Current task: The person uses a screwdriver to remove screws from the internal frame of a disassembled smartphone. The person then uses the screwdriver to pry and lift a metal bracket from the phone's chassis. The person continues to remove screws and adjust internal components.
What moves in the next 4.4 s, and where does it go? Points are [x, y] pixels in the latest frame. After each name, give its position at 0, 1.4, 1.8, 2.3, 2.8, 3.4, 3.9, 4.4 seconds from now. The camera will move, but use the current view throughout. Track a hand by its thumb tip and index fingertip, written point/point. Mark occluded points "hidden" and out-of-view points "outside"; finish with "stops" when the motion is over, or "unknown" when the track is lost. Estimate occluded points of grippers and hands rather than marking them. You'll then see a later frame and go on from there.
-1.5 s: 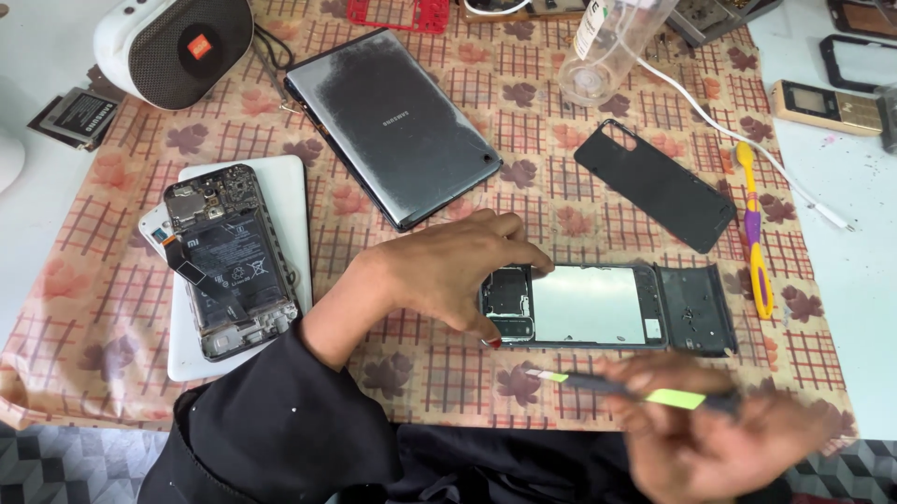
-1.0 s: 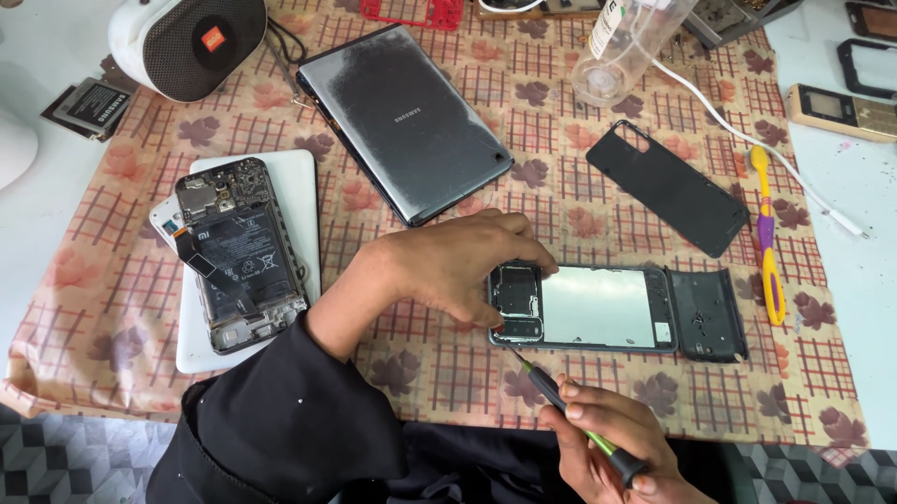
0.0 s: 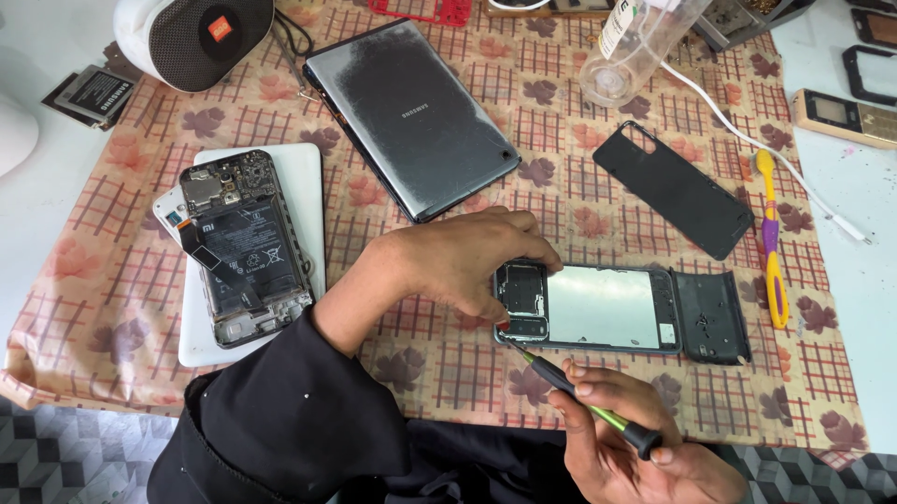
black and green screwdriver: [582, 398] [559, 329] [550, 328] [567, 338] [621, 383] [619, 383] [622, 376] [619, 369]
left hand: [493, 325]/[553, 270] [497, 326]/[557, 272] [490, 325]/[553, 274] [496, 333]/[550, 282] [501, 341]/[557, 288] stops
right hand: [655, 432]/[594, 390] [537, 350]/[607, 311] [544, 342]/[590, 306] [573, 361]/[624, 321] [625, 388]/[710, 378] [616, 382]/[703, 376] [627, 378]/[708, 370] [622, 372]/[702, 370]

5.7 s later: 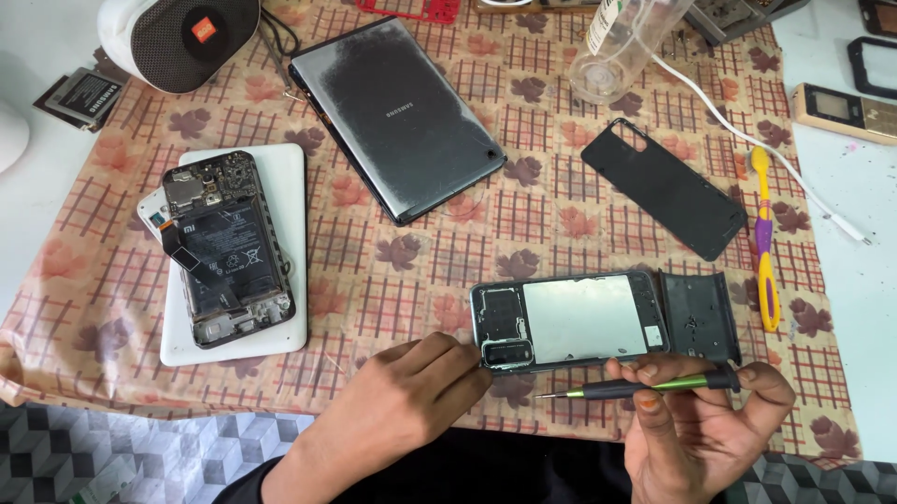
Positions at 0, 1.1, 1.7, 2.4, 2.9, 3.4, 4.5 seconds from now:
black and green screwdriver: [642, 386] [629, 383] [620, 385] [582, 361] [576, 358] [577, 359] [564, 257]
opened smartphone with silver battery: [569, 321] [569, 319] [581, 323] [588, 326] stops
left hand: [452, 403]/[474, 373] [440, 325]/[474, 297] [458, 336]/[474, 313] [531, 388]/[497, 311] [526, 380]/[502, 308] [519, 378]/[496, 290] [524, 383]/[483, 253]
right hand: [650, 388]/[722, 385] [640, 386]/[715, 359] [626, 388]/[699, 360] [587, 356]/[632, 309] [578, 354]/[623, 301] [584, 354]/[630, 301] [550, 267]/[607, 221]

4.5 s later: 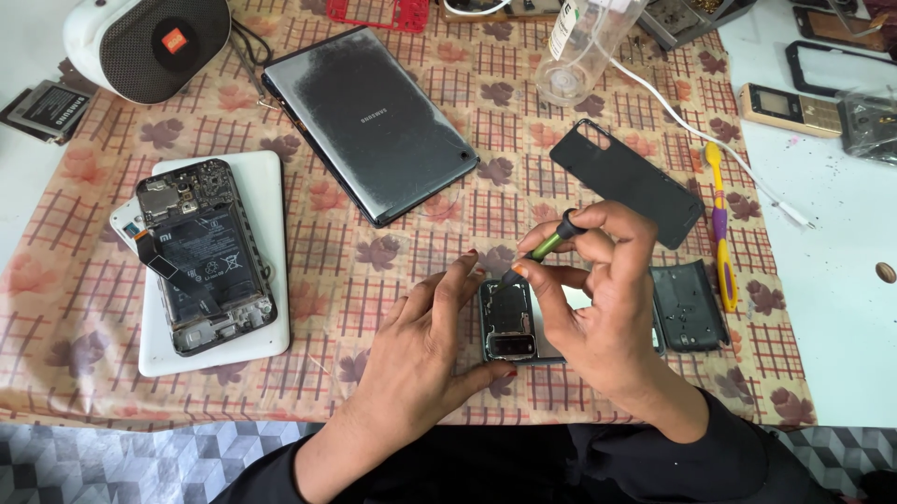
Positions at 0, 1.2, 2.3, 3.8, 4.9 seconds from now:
black and green screwdriver: [540, 251] [526, 273] [554, 277] [556, 319] [555, 319]
left hand: [508, 377]/[463, 252] [507, 376]/[462, 257] [506, 377]/[462, 257] [506, 379]/[465, 267] [508, 377]/[472, 281]
right hand: [527, 261]/[577, 214] [486, 284]/[550, 249] [537, 292]/[563, 251] [572, 330]/[571, 318] [570, 331]/[576, 323]

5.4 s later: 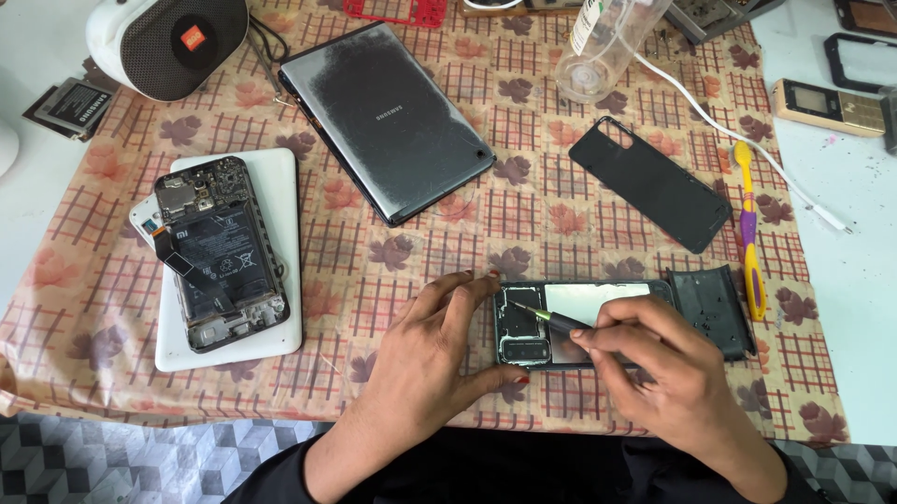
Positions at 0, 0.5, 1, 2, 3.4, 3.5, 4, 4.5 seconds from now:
black and green screwdriver: [575, 329] [568, 328] [579, 325] [556, 322] [574, 328] stops
left hand: [521, 384]/[483, 284] [500, 348]/[488, 297] [501, 347]/[488, 300] [487, 318]/[489, 288] [473, 286]/[471, 275] [473, 306]/[467, 297] [469, 299]/[476, 286] [451, 305]/[467, 278]
right hand: [586, 345]/[590, 338] [580, 346]/[583, 336] [588, 348]/[570, 320] [571, 342]/[575, 330] stops

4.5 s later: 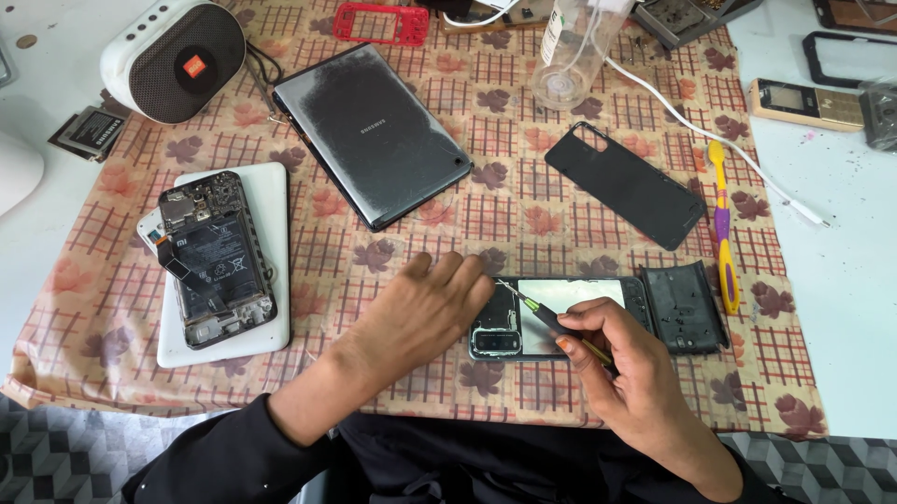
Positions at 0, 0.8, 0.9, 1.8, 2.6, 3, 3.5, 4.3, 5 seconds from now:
black and green screwdriver: [563, 329] [566, 331] [565, 331] [560, 333] [563, 334] [579, 338] [557, 343] [598, 337] [597, 343]
left hand: [444, 307]/[459, 281] [440, 303]/[462, 294] [447, 303]/[456, 302] [452, 312]/[455, 288] [471, 350]/[467, 333] [507, 398]/[464, 285] [506, 387]/[465, 292] stops
right hand: [567, 343]/[568, 325] [568, 341]/[570, 326] [568, 341]/[570, 326] [563, 346]/[563, 325] [563, 347]/[564, 325] [576, 344]/[577, 316] [552, 347]/[559, 324] [594, 339]/[600, 315] [589, 342]/[593, 320]

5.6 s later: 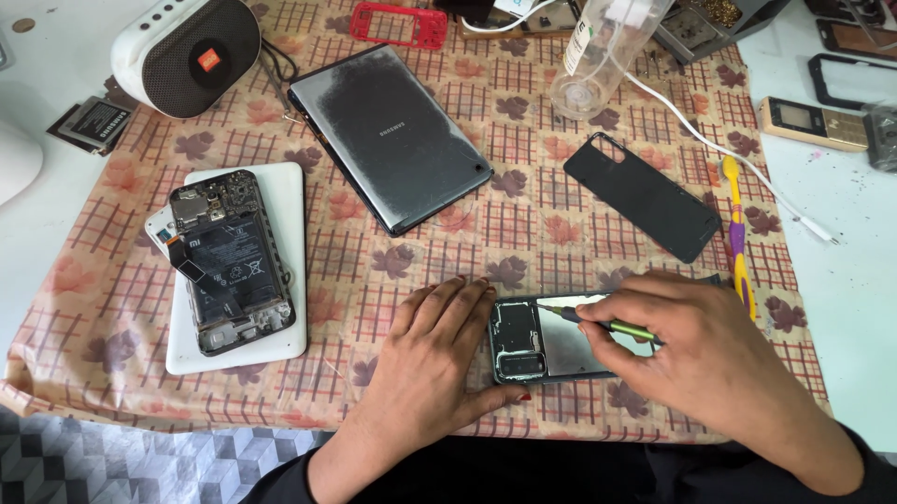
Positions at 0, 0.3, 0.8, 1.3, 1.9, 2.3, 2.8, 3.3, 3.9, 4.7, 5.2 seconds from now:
black and green screwdriver: [596, 322] [583, 280] [579, 268] [577, 256] [565, 260] [557, 264] [564, 260] [559, 262] [562, 271] [561, 257] [562, 259]
left hand: [524, 396]/[480, 296] [524, 397]/[482, 297] [522, 397]/[482, 298] [519, 401]/[482, 298] [519, 399]/[482, 297] [520, 398]/[486, 295] [501, 299]/[510, 290] [505, 300]/[512, 294] [503, 297]/[510, 294] [502, 296]/[510, 295] [510, 308]/[514, 294]
right hand: [592, 336]/[595, 319] [574, 296]/[559, 269] [584, 281]/[609, 227] [561, 276]/[607, 214] [557, 281]/[593, 218] [537, 295]/[582, 232] [558, 293]/[597, 224] [551, 302]/[593, 233] [559, 288]/[591, 233] [560, 276]/[590, 213] [560, 277]/[591, 223]

